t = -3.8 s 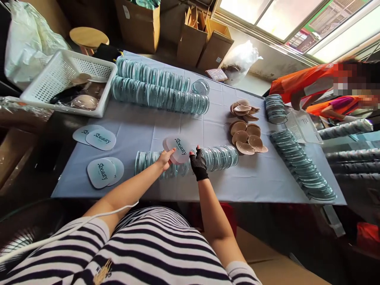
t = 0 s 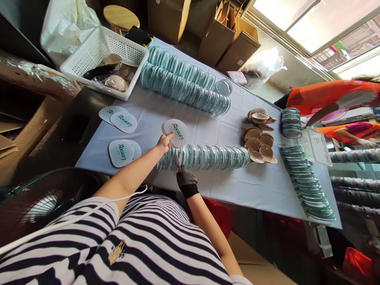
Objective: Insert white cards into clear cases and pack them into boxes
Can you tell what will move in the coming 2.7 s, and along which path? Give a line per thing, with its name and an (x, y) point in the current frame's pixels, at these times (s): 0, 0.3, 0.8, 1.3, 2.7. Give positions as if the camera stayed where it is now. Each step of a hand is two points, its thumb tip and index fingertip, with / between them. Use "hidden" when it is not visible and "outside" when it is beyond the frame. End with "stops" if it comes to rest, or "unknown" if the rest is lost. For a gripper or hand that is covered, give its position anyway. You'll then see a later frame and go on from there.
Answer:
stack of white printed cards: (176, 131) (176, 133) (173, 133) (173, 133) (127, 150)
left hand: (176, 132)/(174, 131) (176, 132)/(175, 132) (173, 132)/(171, 131) (173, 133)/(172, 132) (125, 149)/(106, 139)
right hand: (180, 174)/(179, 169) (176, 170)/(177, 168) (176, 165)/(175, 165) (174, 162)/(172, 164) (186, 184)/(187, 181)

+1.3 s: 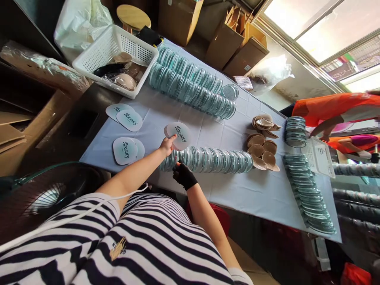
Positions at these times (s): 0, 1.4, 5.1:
stack of white printed cards: (178, 135) (131, 148) hidden
row of clear plastic cases: (207, 161) (207, 161) (261, 178)
left hand: (178, 134)/(176, 134) (128, 147)/(110, 136) (242, 147)/(232, 139)
right hand: (176, 163)/(174, 165) (187, 186)/(188, 183) unknown

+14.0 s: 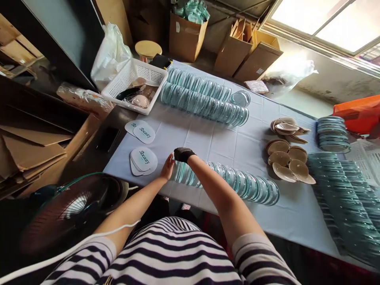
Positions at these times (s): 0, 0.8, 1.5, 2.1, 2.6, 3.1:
left hand: (173, 159)/(173, 153) (174, 157)/(173, 151) (183, 168)/(185, 160) stops
right hand: (175, 158)/(176, 157) (171, 186)/(171, 186) (187, 160)/(188, 160) (184, 187)/(182, 186) (181, 188)/(177, 189) unknown

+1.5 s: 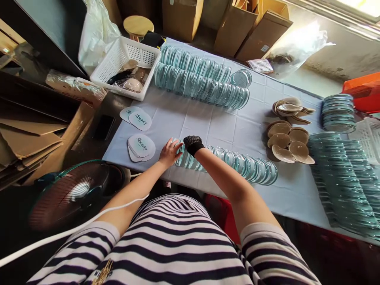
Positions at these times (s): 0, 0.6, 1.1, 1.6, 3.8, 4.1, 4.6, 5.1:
left hand: (181, 153)/(183, 145) (181, 152)/(183, 144) (181, 152)/(182, 144) (180, 153)/(181, 144) (193, 158)/(195, 149) (203, 160)/(205, 149) stops
right hand: (185, 145)/(186, 145) (183, 171)/(181, 171) (180, 172)/(177, 173) unknown

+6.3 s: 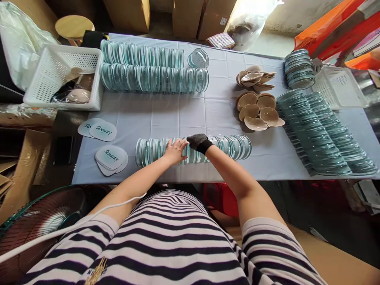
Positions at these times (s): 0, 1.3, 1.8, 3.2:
left hand: (187, 156)/(188, 142) (198, 157)/(197, 142) (197, 158)/(198, 142) (207, 157)/(208, 144)
right hand: (189, 144)/(189, 144) (200, 142)/(200, 141) (198, 167)/(197, 167) (208, 169)/(206, 167)

